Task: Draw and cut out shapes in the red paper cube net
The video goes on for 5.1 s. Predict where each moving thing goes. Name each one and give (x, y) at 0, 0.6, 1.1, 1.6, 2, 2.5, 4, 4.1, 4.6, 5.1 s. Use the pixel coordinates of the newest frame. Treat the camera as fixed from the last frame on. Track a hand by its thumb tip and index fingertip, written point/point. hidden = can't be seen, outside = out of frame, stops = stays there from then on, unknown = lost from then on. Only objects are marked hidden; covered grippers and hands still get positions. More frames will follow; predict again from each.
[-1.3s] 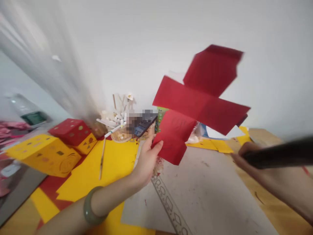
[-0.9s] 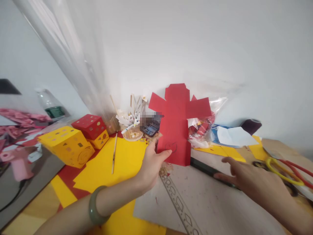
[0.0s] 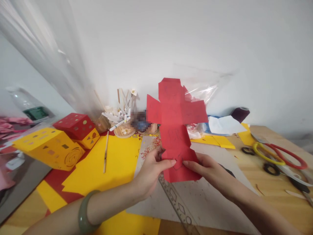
red paper cube net: (174, 127) (169, 155) (175, 149) (175, 148) (175, 147) (174, 146) (174, 145) (174, 146) (174, 146) (172, 147)
black utility knife: (227, 171) (201, 160) (258, 151) (247, 161) (247, 171) (218, 168) (214, 170) (215, 167) (214, 164) (214, 160)
left hand: (178, 160)/(175, 149) (171, 180)/(173, 179) (169, 175)/(177, 170) (173, 175)/(184, 168) (174, 177)/(183, 172) (177, 178)/(183, 171) (176, 177)/(182, 170) (176, 177)/(182, 170) (176, 176)/(181, 172) (179, 174)/(178, 173)
right hand: (181, 159)/(175, 165) (204, 165)/(208, 160) (233, 149)/(237, 148) (216, 159)/(225, 161) (216, 165)/(218, 165) (189, 168)/(191, 166) (192, 172)/(191, 168) (191, 172)/(191, 168) (191, 168)/(192, 166) (191, 163)/(193, 163)

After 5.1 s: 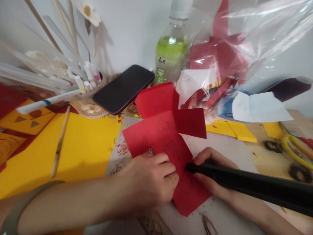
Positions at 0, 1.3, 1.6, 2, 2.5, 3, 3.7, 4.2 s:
red paper cube net: (167, 137) (169, 139) (169, 140) (171, 142) (179, 141) (195, 137) (192, 136) (192, 136)
black utility knife: (249, 183) (275, 191) (278, 193) (283, 190) (283, 197) (250, 204) (220, 198) (213, 203)
left hand: (173, 182)/(172, 177) (178, 174)/(175, 177) (177, 175)/(175, 180) (172, 167)/(181, 170) (182, 210)/(181, 190) (169, 184)/(173, 177) (166, 184)/(170, 178) (166, 186)/(168, 180)
right hand: (196, 169)/(199, 169) (198, 174)/(198, 169) (197, 175)/(196, 169) (195, 173)/(196, 168) (201, 182)/(201, 180) (189, 176)/(188, 173) (187, 178)/(187, 177) (187, 184)/(186, 187)

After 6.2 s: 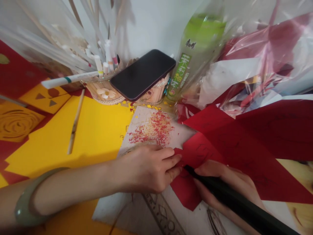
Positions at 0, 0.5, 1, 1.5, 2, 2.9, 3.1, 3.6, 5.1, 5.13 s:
black utility knife: (240, 204) (234, 204) (231, 206) (249, 212) (255, 215) (261, 211) (260, 209) (258, 206) (258, 210) (257, 210)
left hand: (177, 171)/(179, 168) (177, 170)/(180, 168) (175, 172)/(180, 168) (173, 171)/(179, 167) (174, 172)/(179, 167) (173, 171)/(180, 168) (173, 170)/(180, 167) (172, 168)/(178, 164) stops
right hand: (197, 176)/(199, 177) (197, 177)/(199, 180) (198, 178)/(198, 182) (201, 178)/(198, 181) (203, 183)/(198, 187) (205, 181)/(202, 187) (205, 178)/(204, 183) (200, 181)/(202, 179) stops

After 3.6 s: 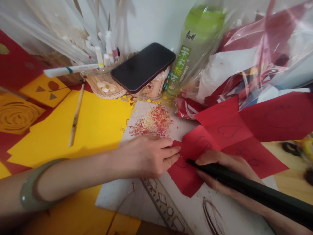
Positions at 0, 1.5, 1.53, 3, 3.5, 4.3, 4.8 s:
red paper cube net: (215, 136) (218, 136) (218, 135) (210, 141) (212, 139) (212, 139) (210, 138)
black utility knife: (252, 189) (252, 193) (251, 192) outside outside outside outside
left hand: (171, 158)/(178, 155) (170, 158)/(178, 157) (169, 159)/(178, 158) (187, 168)/(189, 167) (187, 168)/(183, 173) (192, 172)/(190, 175) (189, 170)/(187, 172)
right hand: (198, 170)/(200, 168) (198, 168)/(198, 168) (198, 168)/(198, 168) (231, 148)/(236, 144) (219, 140)/(220, 135) (218, 146)/(220, 141) (217, 145)/(219, 140)

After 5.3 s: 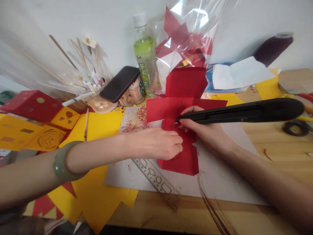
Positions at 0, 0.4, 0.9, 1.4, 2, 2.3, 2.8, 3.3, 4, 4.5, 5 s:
black utility knife: (242, 113) (243, 113) (242, 113) (239, 113) (235, 115) (224, 122) (205, 152) (197, 154) (191, 154) (193, 155) (196, 153)
left hand: (172, 147)/(172, 149) (173, 149)/(172, 151) (173, 147)/(171, 149) (169, 147)/(170, 148) (170, 144)/(169, 146) (160, 160)/(173, 157) (163, 160)/(173, 159) (163, 158)/(172, 159) stops
right hand: (181, 120)/(182, 116) (181, 121)/(182, 117) (180, 121)/(182, 117) (180, 121)/(182, 117) (179, 120)/(183, 118) (180, 122)/(184, 122) (179, 148)/(175, 147) (179, 149)/(173, 147) (176, 149)/(171, 151) (180, 151)/(175, 155) (184, 153)/(178, 152)

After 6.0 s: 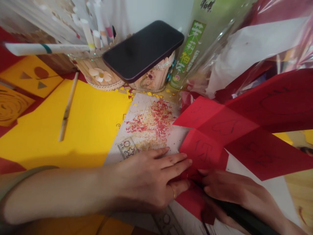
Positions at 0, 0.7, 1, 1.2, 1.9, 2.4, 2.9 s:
red paper cube net: (215, 135) (215, 135) (215, 135) (215, 135) (215, 135) (218, 139) (219, 144)
black utility knife: (237, 213) (241, 211) (239, 212) (240, 212) (239, 212) hidden outside
left hand: (178, 186)/(188, 180) (179, 186)/(191, 180) (178, 187)/(189, 181) (177, 186)/(190, 180) (178, 187)/(190, 180) (176, 177)/(186, 174) (180, 182)/(175, 165)
right hand: (207, 187)/(203, 196) (206, 192)/(208, 198) (206, 194)/(207, 198) (209, 192)/(211, 200) (205, 192)/(207, 198) (277, 204)/(271, 201) outside

